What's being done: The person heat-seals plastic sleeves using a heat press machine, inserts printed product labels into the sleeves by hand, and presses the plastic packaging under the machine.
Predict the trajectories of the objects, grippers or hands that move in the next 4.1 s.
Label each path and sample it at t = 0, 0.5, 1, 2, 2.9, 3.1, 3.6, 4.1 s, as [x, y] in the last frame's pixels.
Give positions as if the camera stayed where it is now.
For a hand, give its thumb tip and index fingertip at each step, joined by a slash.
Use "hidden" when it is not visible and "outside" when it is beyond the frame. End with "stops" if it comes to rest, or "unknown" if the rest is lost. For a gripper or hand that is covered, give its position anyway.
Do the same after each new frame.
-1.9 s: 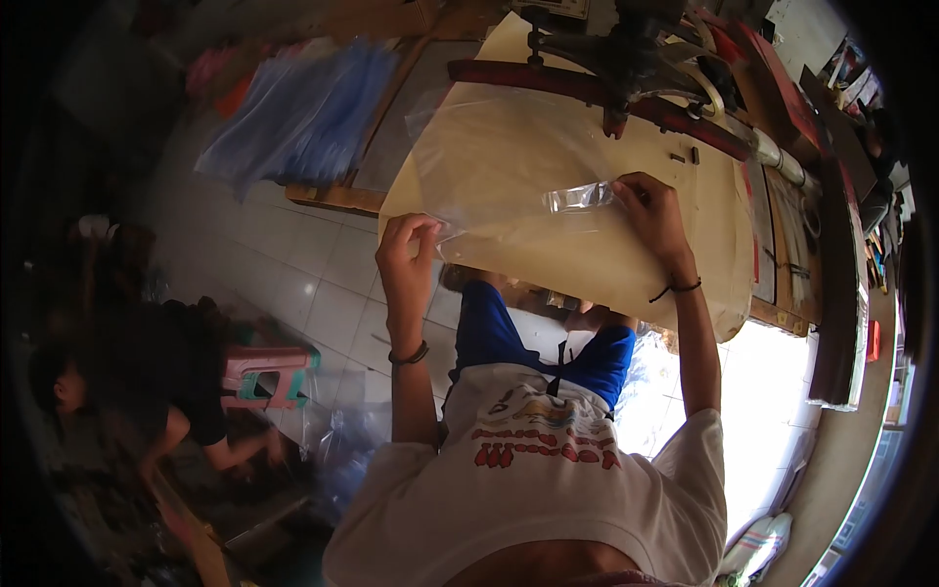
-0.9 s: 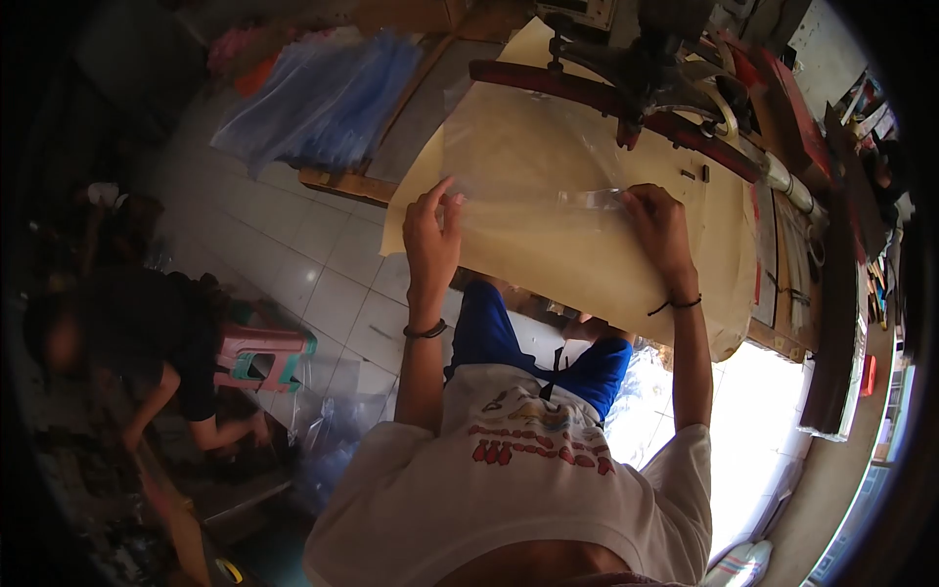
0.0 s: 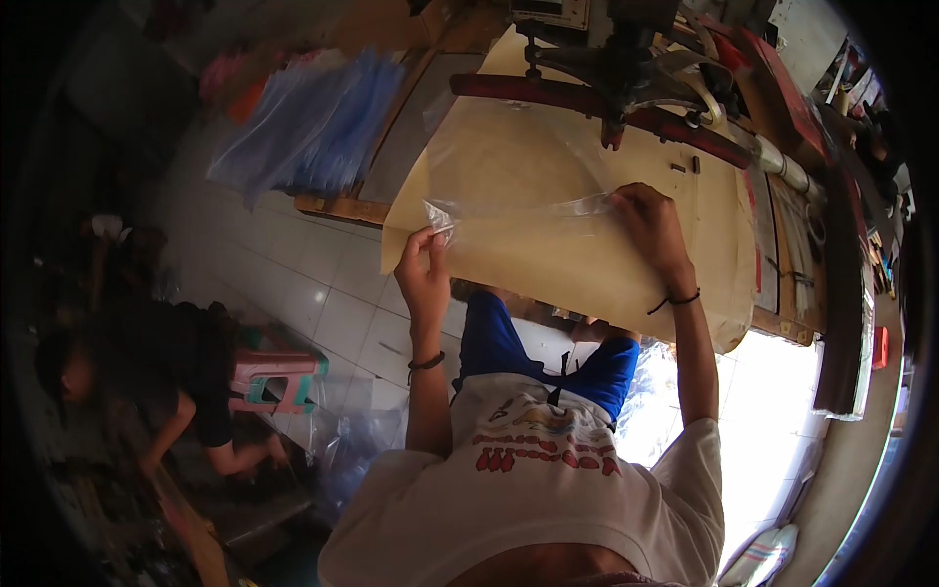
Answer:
left hand: [440, 237]/[437, 232] [448, 219]/[448, 205] [455, 227]/[452, 202] [452, 235]/[454, 214] [592, 190]/[609, 173] [590, 185]/[604, 176] [583, 189]/[608, 178] [581, 193]/[614, 183]
right hand: [618, 200]/[621, 197] [621, 202]/[622, 199] [620, 202]/[623, 198] [621, 203]/[621, 201] [624, 215]/[624, 209] [622, 223]/[622, 216] [620, 221]/[620, 205] [621, 213]/[621, 196]

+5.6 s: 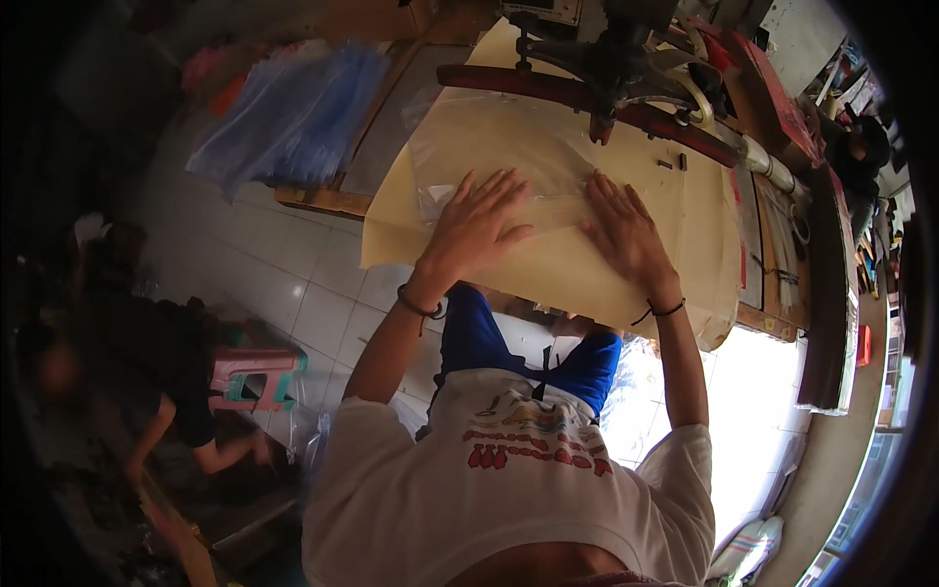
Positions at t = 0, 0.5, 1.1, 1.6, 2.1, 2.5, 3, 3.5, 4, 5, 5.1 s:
clear plastic sleeve: [499, 158] [495, 169] [481, 236] [492, 236] [510, 254] [532, 250] [527, 250] [536, 269] [536, 266] [549, 271] [549, 269]
left hand: [529, 228]/[526, 181] [510, 248]/[475, 194] [570, 276]/[572, 245] [564, 216]/[566, 206] [558, 182]/[545, 133] [564, 212]/[560, 188] [439, 151]/[437, 157] [470, 177]/[472, 175] [478, 189]/[467, 158] [488, 200]/[483, 173] [484, 198]/[476, 177]
right hand: [588, 220]/[596, 181] [586, 220]/[593, 183] [598, 214]/[618, 169] [560, 278]/[603, 220] [572, 280]/[578, 251] [577, 283]/[576, 265] [613, 281]/[616, 243] [626, 230]/[639, 187] [619, 224]/[629, 204] [625, 222]/[642, 202] [624, 222]/[634, 209]

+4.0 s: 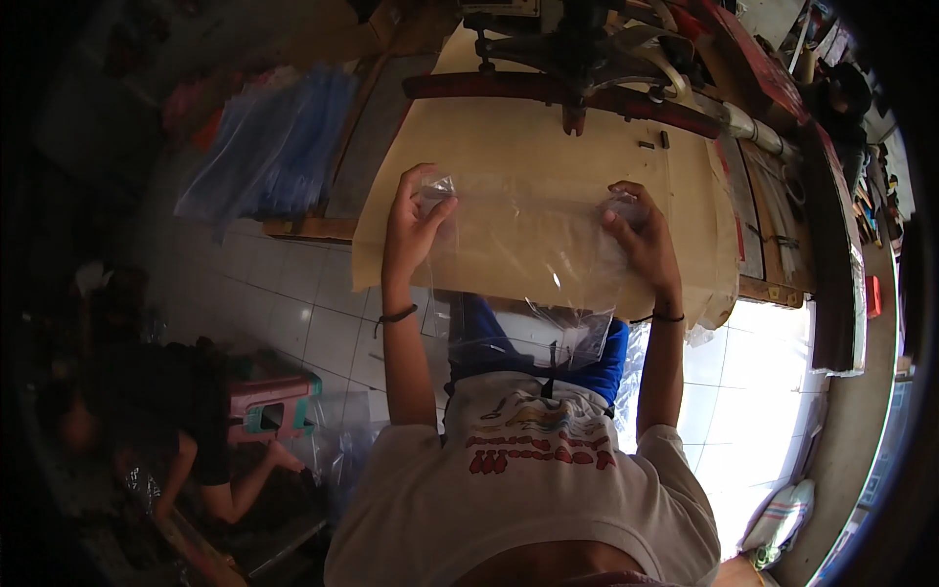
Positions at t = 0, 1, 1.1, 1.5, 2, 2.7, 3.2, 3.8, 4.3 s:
clear plastic sleeve: [525, 269] [538, 272] [538, 270] [537, 267] [533, 272] [541, 272] [549, 272] [553, 264] [537, 275]
left hand: [456, 200]/[442, 170] [468, 210]/[460, 182] [464, 207]/[453, 188] [456, 212]/[455, 194] [449, 210]/[453, 205] [446, 206]/[461, 205] [448, 198]/[460, 207] [440, 201]/[455, 201] [448, 206]/[454, 196]
right hand: [604, 215]/[613, 192] [609, 212]/[626, 188] [609, 212]/[617, 197] [611, 210]/[614, 199] [611, 227]/[608, 213] [628, 219]/[616, 205] [671, 196]/[623, 207] [634, 222]/[624, 202] [618, 217]/[613, 202]

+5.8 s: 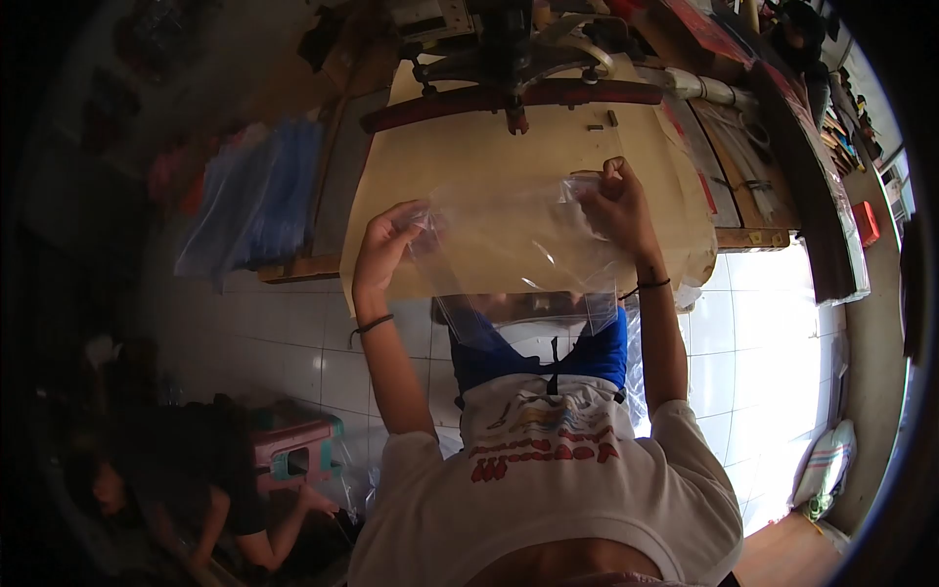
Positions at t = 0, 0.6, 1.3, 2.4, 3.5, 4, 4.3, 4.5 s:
left hand: [424, 222]/[430, 203] [422, 212]/[419, 194] [413, 203]/[401, 193] [417, 206]/[412, 189] [421, 197]/[424, 208] [422, 203]/[422, 209] stops
right hand: [583, 189]/[603, 191] [580, 184]/[577, 170] [579, 187]/[578, 163] [583, 182]/[582, 160] [586, 190]/[580, 174] stops

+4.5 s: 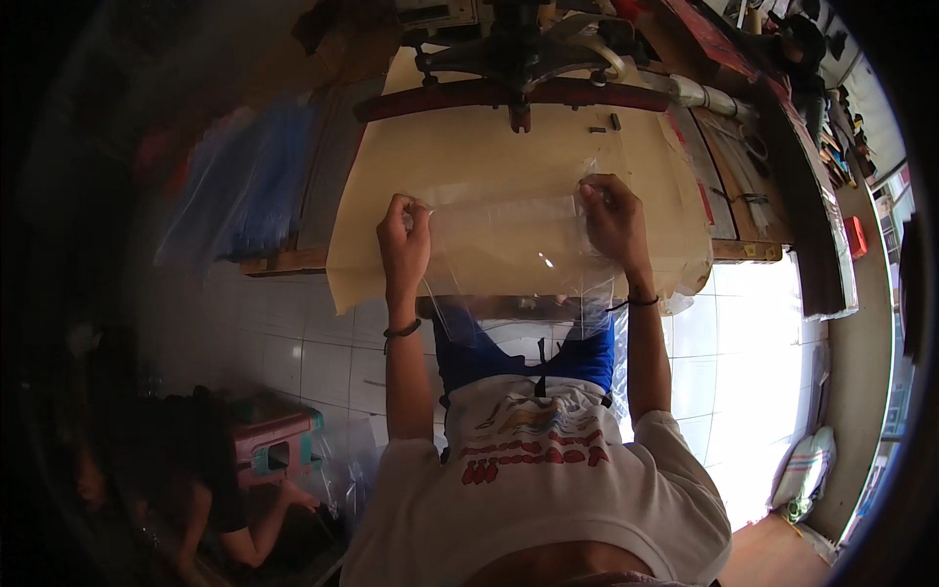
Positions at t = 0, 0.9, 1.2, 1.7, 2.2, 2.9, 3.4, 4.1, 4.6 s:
clear plastic sleeve: [514, 261] [509, 264] [526, 298] [533, 304] [564, 333] [523, 295] [354, 106] [446, 193] [494, 225]
left hand: [420, 201]/[417, 212] [406, 208]/[410, 225] [407, 258]/[408, 276] [392, 257]/[396, 275] [458, 281]/[472, 280] [401, 245]/[416, 250] [66, 233]/[60, 193] [388, 351]/[425, 316] [509, 347]/[497, 319]
right hand: [583, 188]/[585, 185] [588, 210]/[603, 168] [611, 248]/[603, 230] [652, 240]/[633, 256] [663, 290]/[648, 287] [641, 234]/[617, 241] [595, 64]/[597, 19] [560, 186]/[546, 183] [574, 183]/[556, 159]

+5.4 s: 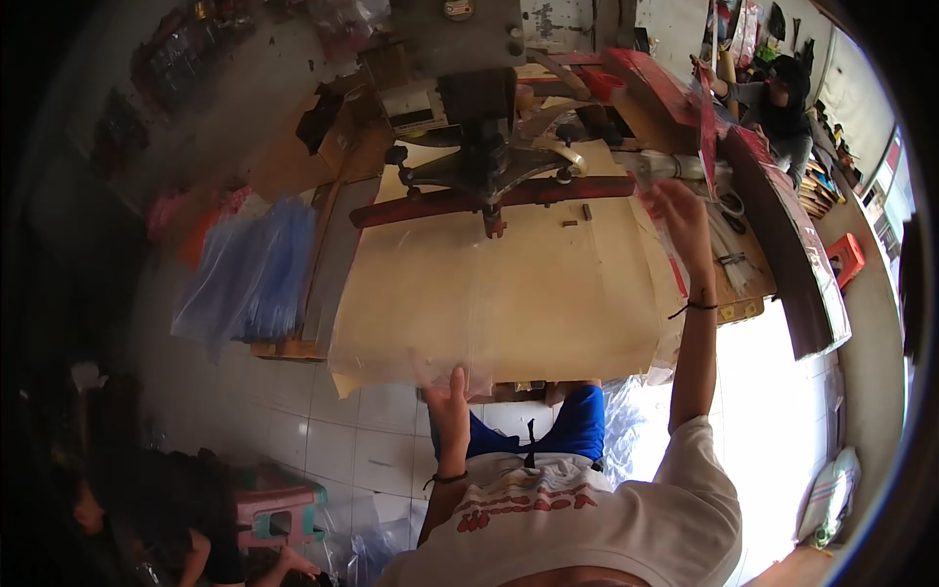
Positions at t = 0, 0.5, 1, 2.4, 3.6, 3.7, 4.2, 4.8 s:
long red printed label strip in plastic: [707, 129] [713, 133] [704, 129] [374, 365] outside outside outside outside
left hand: [459, 370]/[413, 350] [451, 400]/[443, 393] [485, 423]/[504, 416] [254, 477]/[257, 462] outside/[282, 586] [278, 577]/[282, 582] [286, 566]/[290, 571] [298, 580]/outside
right hand: [653, 191]/[645, 183] [721, 174]/[708, 183] [694, 181]/[690, 178] [497, 258]/[506, 221] [533, 317]/[527, 316] [532, 317]/[526, 316] [528, 323]/[523, 323] [525, 326]/[520, 325]

